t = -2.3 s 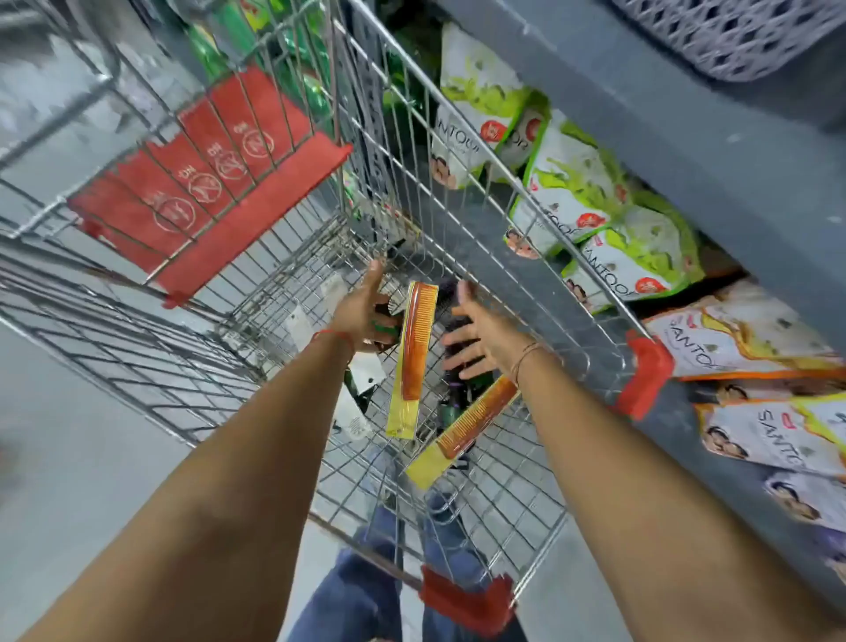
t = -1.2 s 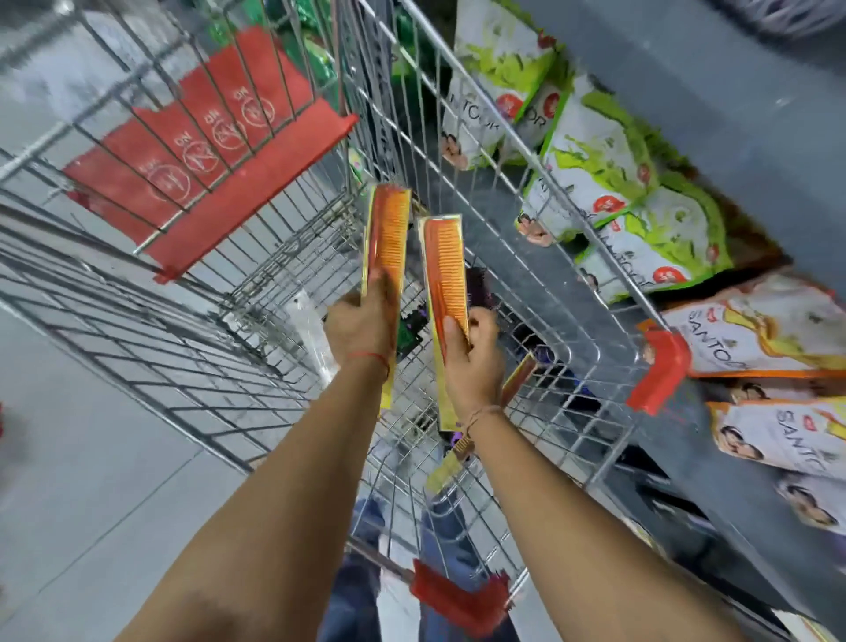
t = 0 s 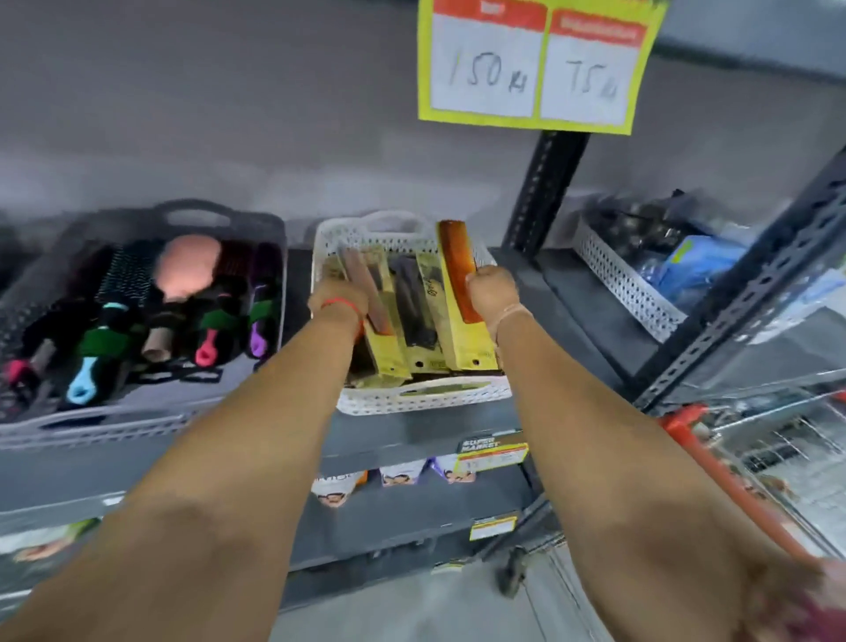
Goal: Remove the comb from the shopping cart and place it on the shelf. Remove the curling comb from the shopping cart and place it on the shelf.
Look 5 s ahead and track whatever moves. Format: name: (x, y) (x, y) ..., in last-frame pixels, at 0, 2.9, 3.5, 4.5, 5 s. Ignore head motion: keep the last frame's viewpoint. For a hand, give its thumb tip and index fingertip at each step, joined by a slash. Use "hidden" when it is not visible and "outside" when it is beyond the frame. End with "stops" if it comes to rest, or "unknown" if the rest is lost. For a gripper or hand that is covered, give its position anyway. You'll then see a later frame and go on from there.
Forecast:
orange comb in yellow packaging: (463, 294) hidden (373, 313) stops
brown comb in yellow packaging: (370, 307) hidden (445, 305) stops
black round brush with purple trim: hidden outside outside (8, 341) (8, 341)
left hand: (352, 289)/(339, 291) outside outside outside outside
right hand: (473, 280)/(466, 295) outside outside (60, 293)/(103, 274) outside

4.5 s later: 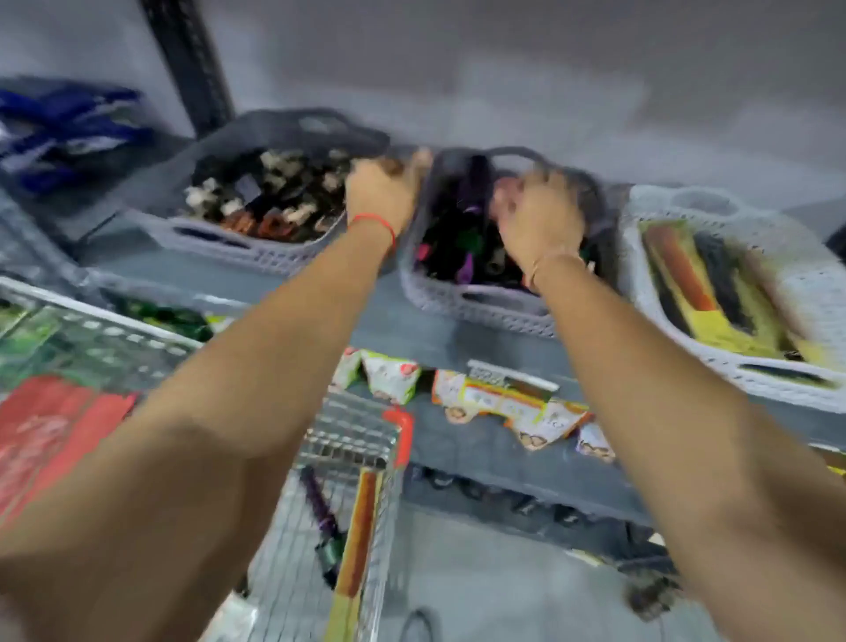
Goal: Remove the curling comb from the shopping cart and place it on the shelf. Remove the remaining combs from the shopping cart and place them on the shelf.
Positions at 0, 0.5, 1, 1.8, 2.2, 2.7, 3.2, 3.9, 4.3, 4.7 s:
orange comb in yellow packaging: (354, 553) (354, 553) (354, 553) (354, 553) (354, 553) (354, 553) (354, 553) (354, 553) (344, 536) (351, 506)
orange comb in yellow, white-backed packaging: (231, 619) (231, 619) (231, 619) (231, 619) (231, 619) (231, 619) (231, 619) (231, 619) (231, 619) (192, 577)
slim black and purple round brush: (235, 535) (235, 535) (231, 528) (179, 443) (342, 212) (500, 191) (499, 220) hidden hidden hidden
black round brush with purple and green handle: (322, 526) (322, 526) (300, 503) (259, 442) (478, 212) (609, 209) (572, 230) hidden hidden hidden
left hand: (424, 152)/(424, 197) (211, 453)/(205, 465) (269, 560)/(234, 556) (203, 466)/(184, 453) (368, 254)/(342, 234) (510, 187)/(489, 205) (502, 226)/(466, 214) (199, 398)/(186, 399) (212, 556)/(180, 586) (220, 570)/(180, 580)
right hand: (506, 196)/(524, 189) (257, 462)/(270, 450) (299, 518)/(312, 489) (270, 477)/(293, 457) (435, 259)/(478, 269) (635, 195)/(619, 224) (566, 242)/(588, 243) (206, 389)/(217, 361) (323, 536)/(357, 503) (334, 537)/(358, 503)

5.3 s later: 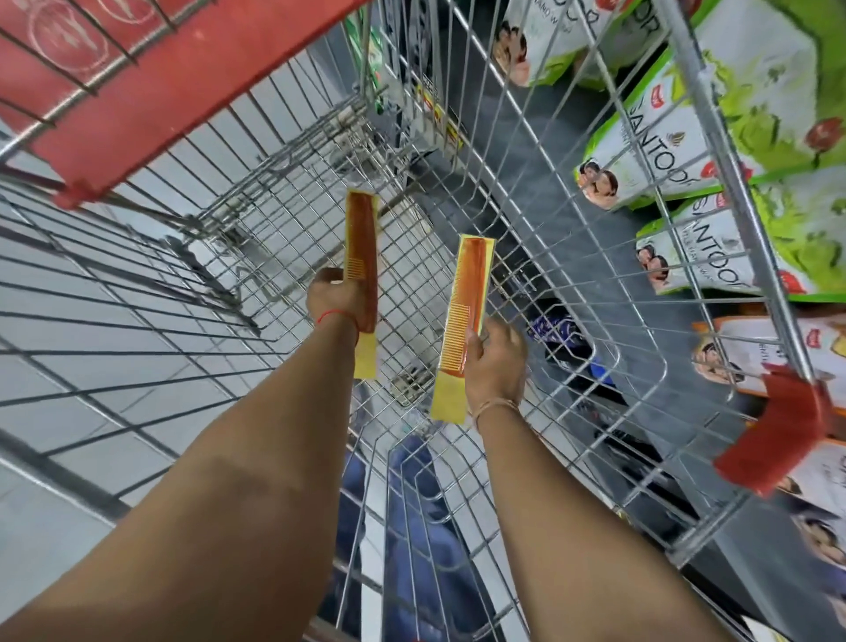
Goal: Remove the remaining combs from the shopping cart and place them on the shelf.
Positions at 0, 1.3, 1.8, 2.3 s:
orange comb in yellow packaging: (463, 326) hidden hidden outside

